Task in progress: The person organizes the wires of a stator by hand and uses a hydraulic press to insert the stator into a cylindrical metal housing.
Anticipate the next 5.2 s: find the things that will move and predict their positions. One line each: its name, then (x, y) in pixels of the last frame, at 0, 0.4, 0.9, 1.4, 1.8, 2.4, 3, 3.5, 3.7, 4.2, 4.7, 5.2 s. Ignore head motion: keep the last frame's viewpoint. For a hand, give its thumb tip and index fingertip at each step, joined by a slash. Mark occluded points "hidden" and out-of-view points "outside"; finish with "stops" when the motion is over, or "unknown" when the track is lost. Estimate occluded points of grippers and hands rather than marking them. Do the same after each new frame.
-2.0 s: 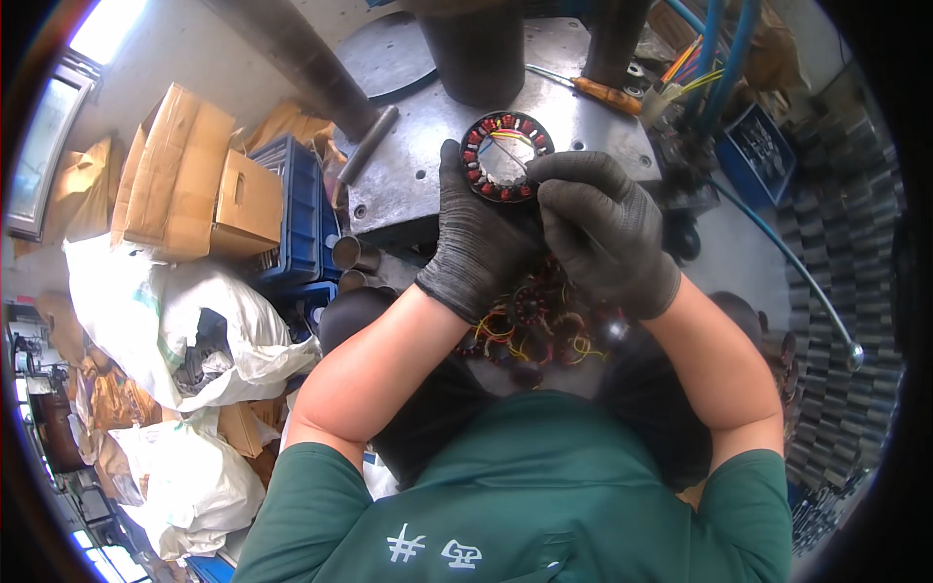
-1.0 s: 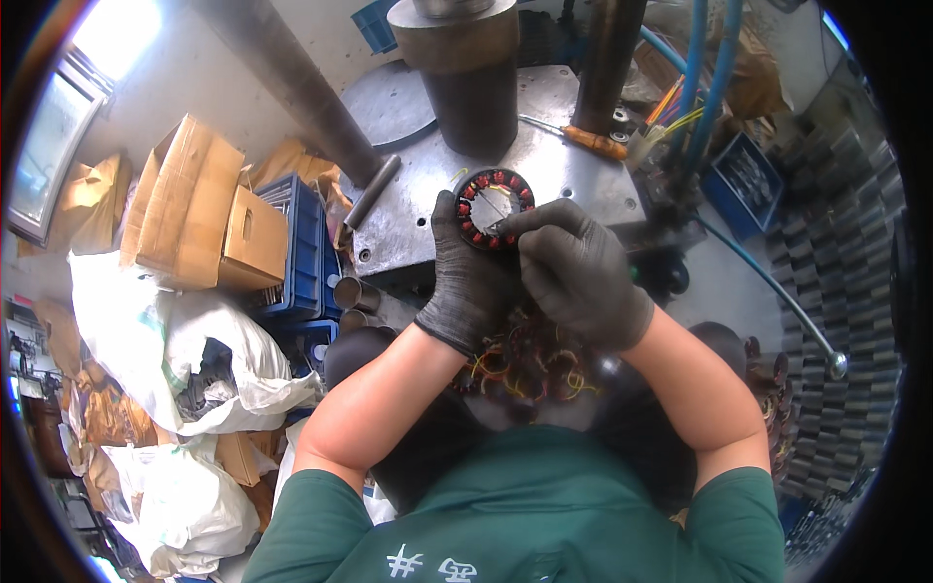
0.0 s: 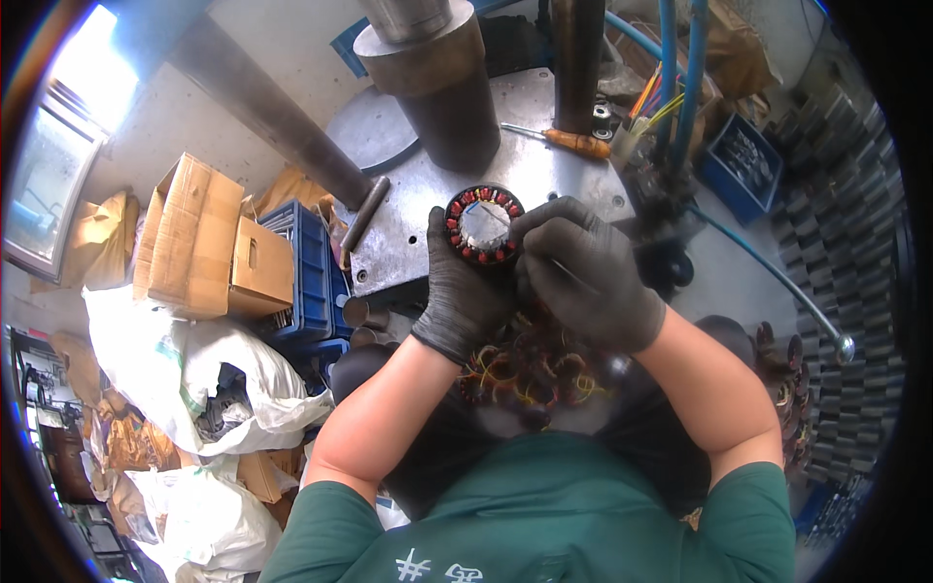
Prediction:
stator with red windings and colored wires: (484, 224) (486, 223) (480, 224) (491, 224) (489, 214) (483, 217) (487, 219) (477, 218) (483, 220) (476, 219) (484, 224) (509, 230)
thin metal rod: (519, 236) (501, 230) (487, 239) (570, 237) (571, 230) (607, 239) (570, 230) (565, 233) (565, 234) (625, 212) (578, 190) (543, 176)
left hand: (429, 209)/(514, 199) (430, 209)/(513, 194) (428, 217)/(502, 208) (433, 206)/(518, 213) (424, 197)/(516, 205) (535, 251)/(446, 173) (534, 263)/(456, 180) (520, 252)/(460, 185) (504, 226)/(486, 184) (529, 255)/(446, 171) (518, 249)/(438, 176) (555, 260)/(470, 183)
right hand: (532, 263)/(537, 252) (523, 261)/(524, 249) (502, 270)/(499, 258) (567, 239)/(572, 237) (577, 237)/(577, 237) (624, 243)/(625, 229) (621, 232)/(606, 215) (601, 244)/(594, 232) (579, 257)/(579, 241) (646, 195)/(631, 182) (560, 224)/(553, 195) (550, 229)/(495, 217)

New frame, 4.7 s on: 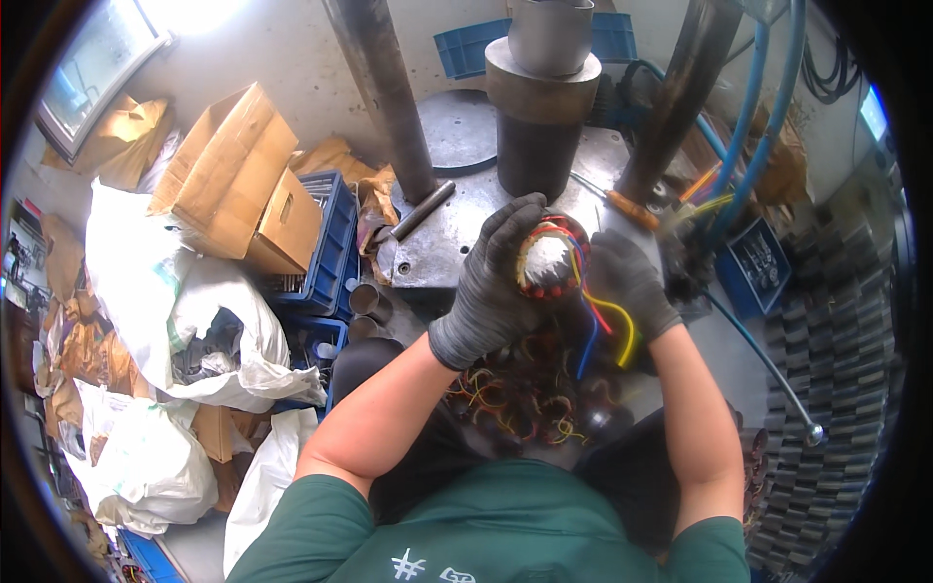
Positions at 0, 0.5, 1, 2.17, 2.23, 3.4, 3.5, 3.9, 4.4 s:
stator with red windings and colored wires: (553, 258) (568, 270) (580, 280) (580, 294) (582, 294) (593, 213) (569, 167) (411, 17) outside
thin metal rod: (628, 253) (597, 232) stops
left hand: (568, 289)/(535, 204) (597, 308)/(554, 218) (589, 289)/(568, 243) (567, 282)/(563, 251) (569, 283)/(565, 250) (623, 252)/(611, 190) (586, 204)/(624, 162) outside outside
right hand: (592, 277)/(594, 249) (608, 280)/(553, 254) (584, 310)/(575, 256) (553, 342)/(570, 255) (556, 340)/(570, 253) (657, 241)/(610, 204) (645, 251)/(619, 199) (639, 266)/(599, 223) (615, 279)/(579, 240)

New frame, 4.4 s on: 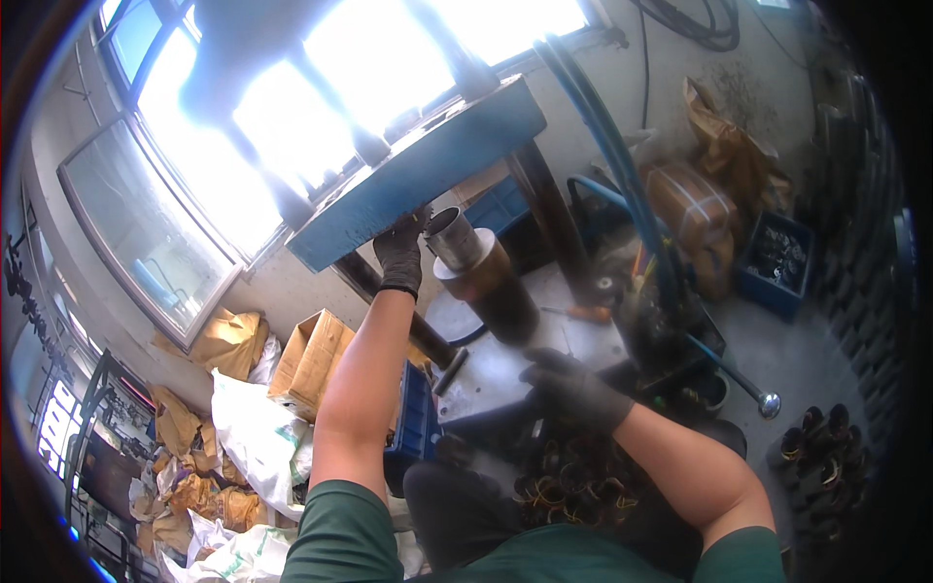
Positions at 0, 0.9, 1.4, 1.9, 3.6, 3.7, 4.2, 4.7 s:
stator with red windings and colored wires: (414, 222) (441, 211) stops
shiny cylindrical metal housing: hidden hidden hidden hidden hidden hidden (352, 413) (460, 248)
blue press lever with chrome knob: (729, 370) (729, 370) (729, 370) (729, 370) hidden hidden (742, 268) (735, 267)
left hand: (422, 207)/(416, 204) (445, 209)/(442, 206) (459, 220)/(434, 209) (469, 219)/(444, 206) (476, 538)/(463, 537) (457, 536)/(451, 534) (323, 433)/(341, 405) (492, 265)/(430, 214)
right hand: (530, 374)/(523, 358) (527, 382)/(524, 363) (525, 391)/(522, 371) (531, 394)/(529, 371) (757, 202)/(766, 180) (755, 212)/(765, 193) (739, 240)/(763, 210) (723, 243)/(741, 211)

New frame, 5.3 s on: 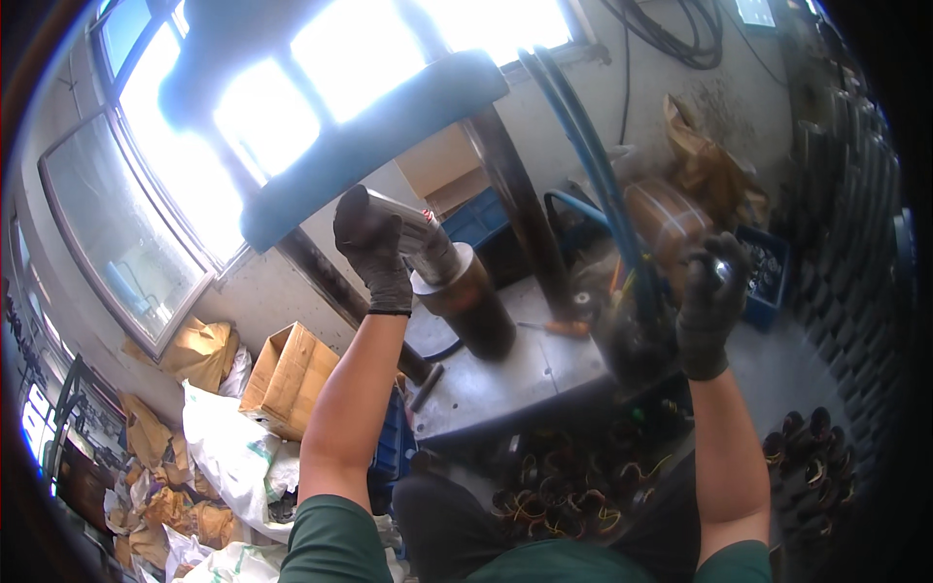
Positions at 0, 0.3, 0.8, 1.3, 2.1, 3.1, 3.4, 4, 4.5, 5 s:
shiny cylindrical metal housing: (391, 219) (387, 199) (400, 198) (405, 195) (411, 189) (412, 190) (408, 191) (419, 199) (417, 211) (421, 218)
blue press lever with chrome knob: (710, 290) (709, 296) (703, 336) (706, 374) (714, 395) (708, 296) (704, 374) (707, 400) stops
left hand: (394, 217)/(362, 201) (390, 183)/(367, 186) (406, 183)/(377, 180) (423, 209)/(401, 207) (445, 229)/(424, 222) (449, 229)/(427, 213) (442, 233)/(413, 212) (452, 233)/(415, 219) (438, 232)/(416, 221) (440, 230)/(418, 222)
right hand: (700, 263)/(718, 232) (712, 256)/(712, 243) (708, 284)/(700, 269) (720, 422)/(719, 401) (732, 466)/(743, 459) (709, 229)/(700, 211) (731, 402)/(725, 380) (719, 470)/(731, 462) (725, 466)/(733, 458) (725, 463)/(735, 458)

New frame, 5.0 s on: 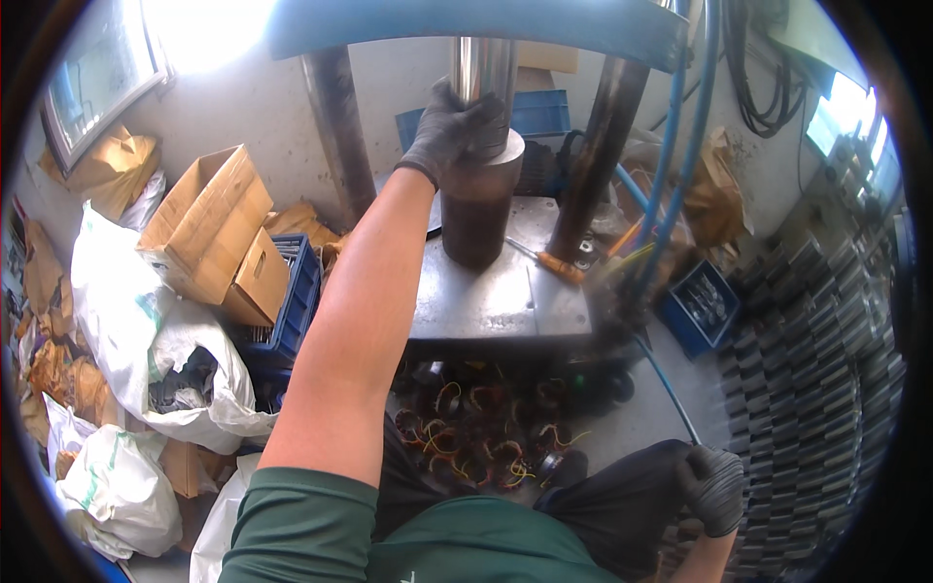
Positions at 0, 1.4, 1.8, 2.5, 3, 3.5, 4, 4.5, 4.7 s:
shiny cylindrical metal housing: (483, 80) (481, 97) (488, 99) (488, 102) (484, 101) (496, 106) (433, 245) (448, 267) (454, 274)
dull steel support tube: (490, 143) (490, 143) (490, 143) (490, 143) (482, 188) (473, 240) (464, 297) (475, 303) (474, 301)
blue press lever with chrome knob: (672, 396) (674, 391) (682, 394) (680, 390) (678, 380) (715, 306) (678, 369) (705, 388) (705, 388)
left hand: (505, 103)/(469, 83) (507, 115)/(469, 98) (509, 115)/(475, 99) (508, 119)/(475, 104) (510, 119)/(474, 100) (504, 121)/(460, 89) (463, 258)/(443, 220) (468, 262)/(456, 273) (439, 246)/(403, 242)
right hand: (686, 463)/(693, 462) (690, 468)/(688, 457) (693, 468)/(691, 457) (697, 460)/(691, 449) (713, 441)/(703, 430) (751, 228)/(759, 210) (707, 383)/(716, 356) (458, 325)/(486, 262) (462, 316)/(482, 258)

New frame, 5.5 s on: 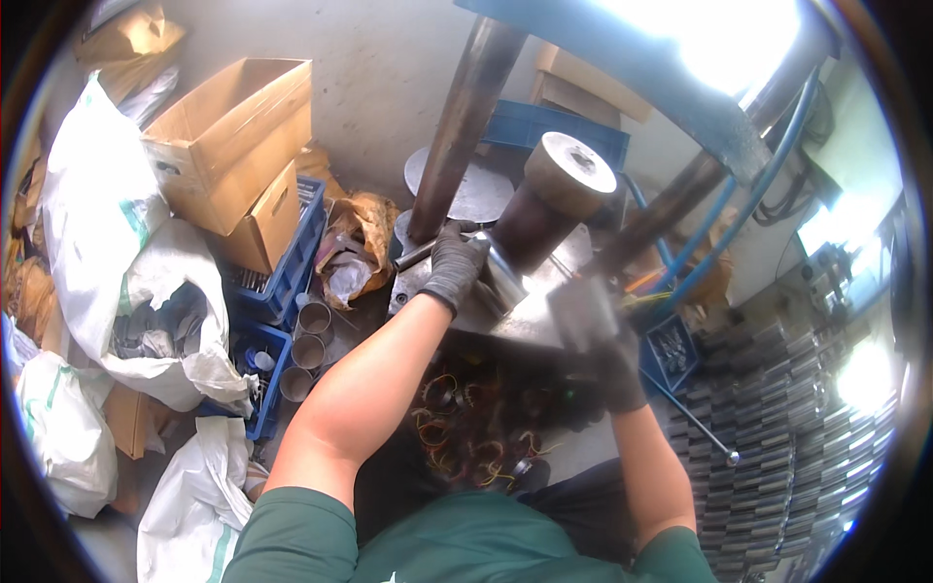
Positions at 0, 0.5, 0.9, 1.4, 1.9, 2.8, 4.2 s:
shiny cylindrical metal housing: (496, 280) (511, 286) (545, 326) (587, 418) (654, 456) hidden hidden
dull steel support tube: (583, 313) (611, 147) (601, 145) (601, 145) (601, 145) (601, 145) hidden
left hand: (485, 246)/(478, 228) (500, 248)/(491, 224) (558, 339)/(577, 319) (485, 351)/(482, 296) (496, 383)/(526, 351) (466, 298)/(474, 289) (520, 309)/(516, 293)
right hand: (597, 329)/(598, 296) (590, 164)/(614, 150) (568, 328)/(557, 325) (590, 422)/(584, 417) (662, 462)/(662, 456) (629, 498)/(631, 502) (475, 454)/(476, 433)

